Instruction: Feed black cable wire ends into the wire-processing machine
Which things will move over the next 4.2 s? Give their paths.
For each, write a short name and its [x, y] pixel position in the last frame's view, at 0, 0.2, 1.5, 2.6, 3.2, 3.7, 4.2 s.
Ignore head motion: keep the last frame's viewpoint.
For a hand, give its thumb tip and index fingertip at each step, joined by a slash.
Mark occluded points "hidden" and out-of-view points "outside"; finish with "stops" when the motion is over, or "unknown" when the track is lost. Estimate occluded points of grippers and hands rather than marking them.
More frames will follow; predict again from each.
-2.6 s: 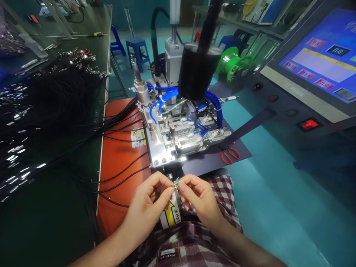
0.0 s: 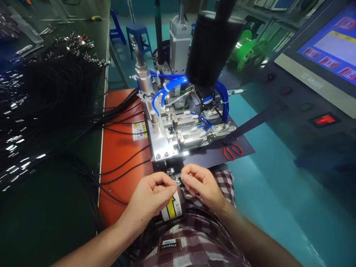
right hand: [182, 176]/[184, 183] [178, 184]/[181, 187] [177, 181]/[179, 184] stops

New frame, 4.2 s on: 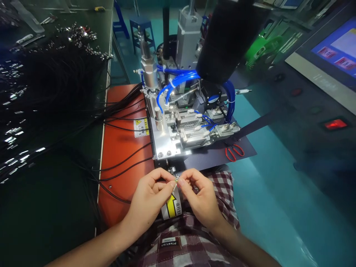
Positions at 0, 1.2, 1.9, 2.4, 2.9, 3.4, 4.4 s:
left hand: [179, 181]/[175, 185] [162, 178]/[172, 170] [164, 178]/[173, 170] [164, 178]/[172, 169] [166, 177]/[171, 171] stops
right hand: [179, 180]/[181, 185] [176, 166]/[179, 171] [178, 167]/[179, 171] [178, 167]/[179, 172] [179, 167]/[179, 173] [180, 166]/[180, 170] [176, 165]/[178, 171]

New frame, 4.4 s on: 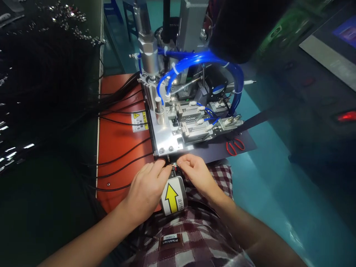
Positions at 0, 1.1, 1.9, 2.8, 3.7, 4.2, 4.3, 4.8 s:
black cable with stripped wire ends: [116, 190] [116, 192] [117, 190] [117, 192] [116, 195] [99, 209] [105, 194] [106, 172]
left hand: [167, 174]/[171, 168] [163, 173]/[171, 168] [162, 180]/[172, 168] [164, 176]/[173, 168] [164, 174]/[174, 167] [142, 196]/[145, 175] [141, 197]/[145, 175] [142, 185]/[143, 165]
right hand: [177, 161]/[179, 167] [179, 160]/[181, 168] [180, 158]/[182, 170] [176, 159]/[179, 166] [176, 158]/[178, 166] [176, 160]/[177, 168] [177, 159]/[177, 167] [195, 155]/[191, 164]

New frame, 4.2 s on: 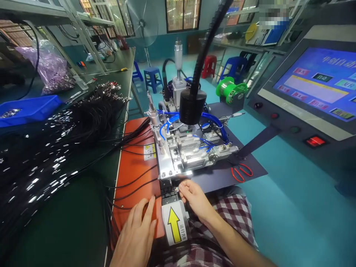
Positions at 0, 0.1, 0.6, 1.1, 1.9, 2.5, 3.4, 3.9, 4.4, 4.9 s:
black cable with stripped wire ends: [124, 208] [128, 200] [138, 169] stops
black cable with stripped wire ends: hidden hidden hidden [105, 215] [125, 206] [126, 211] [124, 219] [125, 216] stops
left hand: [151, 217]/[154, 197] [150, 219]/[154, 197] [151, 207]/[153, 188] [130, 247]/[130, 259] [184, 200]/[184, 212] [182, 200]/[182, 200] [184, 204]/[182, 208] [181, 197]/[180, 204] [179, 192]/[180, 199] [179, 193]/[180, 198]
right hand: [178, 183]/[181, 191] [179, 182]/[181, 191] [195, 179]/[194, 188] [197, 182]/[199, 193] [189, 196]/[189, 202] [183, 196]/[184, 202] [181, 200]/[179, 203] [184, 191]/[187, 201] [182, 195]/[184, 203] [178, 199]/[181, 205]

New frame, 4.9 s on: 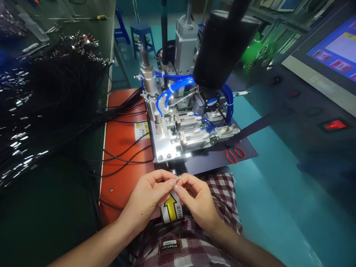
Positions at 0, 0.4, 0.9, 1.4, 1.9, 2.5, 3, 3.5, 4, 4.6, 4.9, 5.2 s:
black cable with stripped wire ends: [113, 206] [113, 207] [113, 207] [114, 207] [114, 208] [114, 208] [114, 207] [115, 208] [116, 206] [117, 193] stops
left hand: [177, 178]/[177, 183] [179, 180]/[177, 185] [181, 185]/[177, 191] [177, 180]/[174, 186] [177, 181]/[174, 187] [178, 181]/[174, 188] [176, 180]/[174, 188] [177, 181]/[174, 189] [179, 183]/[178, 184] [165, 181]/[175, 176] [162, 181]/[173, 173] [162, 181]/[173, 172]
right hand: [175, 185]/[178, 190] [182, 179]/[184, 185] [181, 180]/[184, 187] [174, 188]/[178, 195] [177, 182]/[181, 186] [178, 181]/[181, 185] [178, 182]/[181, 186] [180, 181]/[181, 186] [179, 180]/[182, 187] [179, 170]/[182, 176] stops

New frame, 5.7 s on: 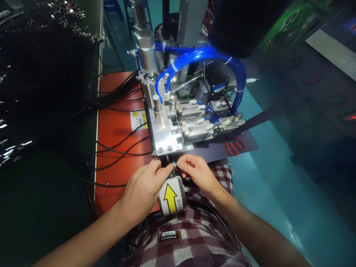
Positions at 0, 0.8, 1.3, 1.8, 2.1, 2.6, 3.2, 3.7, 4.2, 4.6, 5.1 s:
left hand: [162, 174]/[172, 165] [162, 175]/[172, 165] [163, 175]/[172, 166] [162, 174]/[171, 167] [162, 174]/[170, 169] [160, 174]/[170, 167] [159, 175]/[169, 167] [162, 179]/[169, 167] [162, 177]/[172, 167] [160, 178]/[170, 168] [144, 193]/[148, 173]
right hand: [176, 162]/[179, 169] [177, 162]/[180, 168] [181, 161]/[181, 165] [180, 159]/[179, 164] [177, 160]/[177, 165] [178, 164]/[180, 170] [179, 162]/[180, 169] [176, 159]/[179, 166] [177, 157]/[179, 167] [176, 158]/[178, 166] [183, 155]/[179, 165]

